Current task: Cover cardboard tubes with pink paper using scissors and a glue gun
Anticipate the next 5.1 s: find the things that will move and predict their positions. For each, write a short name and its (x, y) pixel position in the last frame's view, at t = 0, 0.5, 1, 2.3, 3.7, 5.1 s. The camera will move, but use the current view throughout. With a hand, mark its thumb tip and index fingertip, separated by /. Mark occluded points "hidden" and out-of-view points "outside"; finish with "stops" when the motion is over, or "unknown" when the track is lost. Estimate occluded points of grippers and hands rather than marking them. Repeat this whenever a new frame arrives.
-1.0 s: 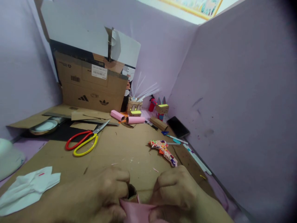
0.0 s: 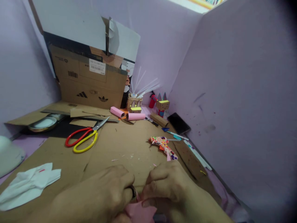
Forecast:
cardboard tube wrapped in pink paper: (136, 209) (138, 209) (140, 205) (133, 165) (138, 169) hidden
left hand: (121, 220)/(122, 212) (134, 217)/(119, 219) (142, 209)/(137, 205) (130, 172)/(136, 157) (141, 169)/(141, 166) unknown
right hand: (144, 200)/(138, 208) (143, 197)/(142, 198) (139, 200)/(148, 197) (145, 166)/(141, 171) (139, 167)/(137, 165) (134, 173)/(142, 146)

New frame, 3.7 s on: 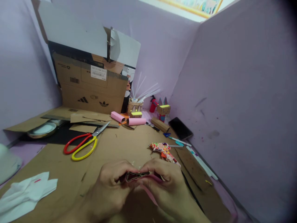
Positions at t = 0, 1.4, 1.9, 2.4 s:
cardboard tube wrapped in pink paper: (138, 180) hidden (138, 162) (140, 155)
right hand: (140, 177)/(137, 176) (134, 185)/(143, 154) (142, 166)/(150, 152) (137, 157)/(139, 146)

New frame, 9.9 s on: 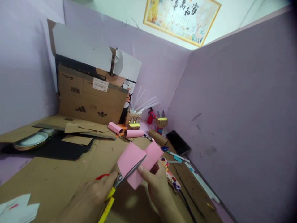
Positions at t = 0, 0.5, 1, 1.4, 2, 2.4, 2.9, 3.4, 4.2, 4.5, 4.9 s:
cardboard tube wrapped in pink paper: (146, 165) (143, 165) (145, 168) (135, 175) (120, 164) (119, 161) (131, 178) (117, 169) (113, 166) stops
red and yellow scissors: (115, 186) (79, 152) (70, 157) stops
colorful patterned glue gun: (169, 173) (169, 173) (169, 173) (169, 173) (161, 167) (167, 162) (155, 147) (159, 151) (141, 180) (139, 182) (139, 184)
pink paper offcut: (129, 158) (87, 156) stops
left hand: (103, 194)/(118, 177) (80, 151)/(79, 152) (97, 161)/(99, 144) (116, 188)/(128, 171) (93, 182)/(111, 159) (98, 179)/(110, 157) (121, 182)/(126, 171) (120, 175)/(121, 161) (117, 170)/(117, 159) stops
right hand: (139, 167)/(143, 154) (141, 166)/(142, 153) (142, 180)/(146, 160) (136, 189)/(136, 162) (165, 178)/(165, 170) (160, 177)/(162, 175) (140, 161)/(145, 159) (144, 166)/(148, 157) (138, 192)/(136, 184) (136, 194)/(133, 186) (136, 196)/(132, 187)

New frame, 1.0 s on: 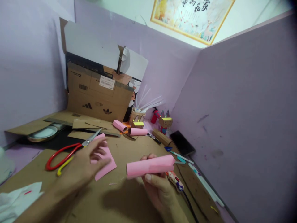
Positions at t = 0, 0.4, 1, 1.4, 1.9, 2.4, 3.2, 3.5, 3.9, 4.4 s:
cardboard tube wrapped in pink paper: (150, 166) (140, 172) (125, 160) (124, 157) (136, 175) (122, 165) (118, 161) stops
colorful patterned glue gun: (174, 178) (174, 178) (165, 166) (172, 161) (161, 146) (165, 150) (146, 177) (144, 179) stops
left hand: (103, 156)/(105, 140) (121, 183)/(134, 167) (100, 176)/(117, 155) (105, 173)/(116, 152) (127, 178)/(131, 168) (125, 170)/(126, 158) (122, 165)/(122, 155) stops
right hand: (148, 177)/(151, 158) (142, 185)/(141, 159) (169, 177)/(168, 170) (164, 176)/(166, 174) (145, 159)/(150, 158) (149, 164)/(152, 155) (142, 189)/(140, 181) (140, 190)/(137, 183) stops

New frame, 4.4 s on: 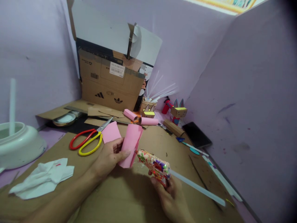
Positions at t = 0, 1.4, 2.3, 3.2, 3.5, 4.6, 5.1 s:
cardboard tube wrapped in pink paper: (130, 146) (126, 139) (133, 147) (132, 146) (134, 149) (133, 156) (134, 153)
colorful patterned glue gun: (155, 166) (151, 172) (163, 158) (171, 160) (179, 162) (171, 153) (170, 152)
white tissue: (43, 178) (43, 178) (43, 178) (43, 178) (43, 178) (43, 178) (107, 146)
left hand: (133, 151)/(134, 141) (129, 144)/(129, 138) (133, 154)/(133, 140) (132, 150)/(134, 138) (134, 156)/(135, 147) (136, 158)/(137, 150) (137, 154)/(137, 148)
right hand: (152, 174)/(147, 169) (150, 181)/(148, 175) (157, 168)/(153, 167) (162, 169)/(158, 163) (168, 168)/(165, 160) (178, 157)/(180, 149) unknown

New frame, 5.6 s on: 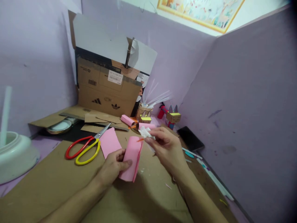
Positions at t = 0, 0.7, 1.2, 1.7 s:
cardboard tube wrapped in pink paper: (131, 159) (131, 174) stops
white tissue: (146, 133) (144, 160) (156, 165) hidden
left hand: (133, 155)/(134, 153) (130, 173)/(134, 170) (130, 173)/(134, 170) (128, 174)/(130, 175)
right hand: (143, 139)/(139, 137) (152, 163)/(144, 158) (151, 162)/(150, 161) (206, 208)/(210, 210)

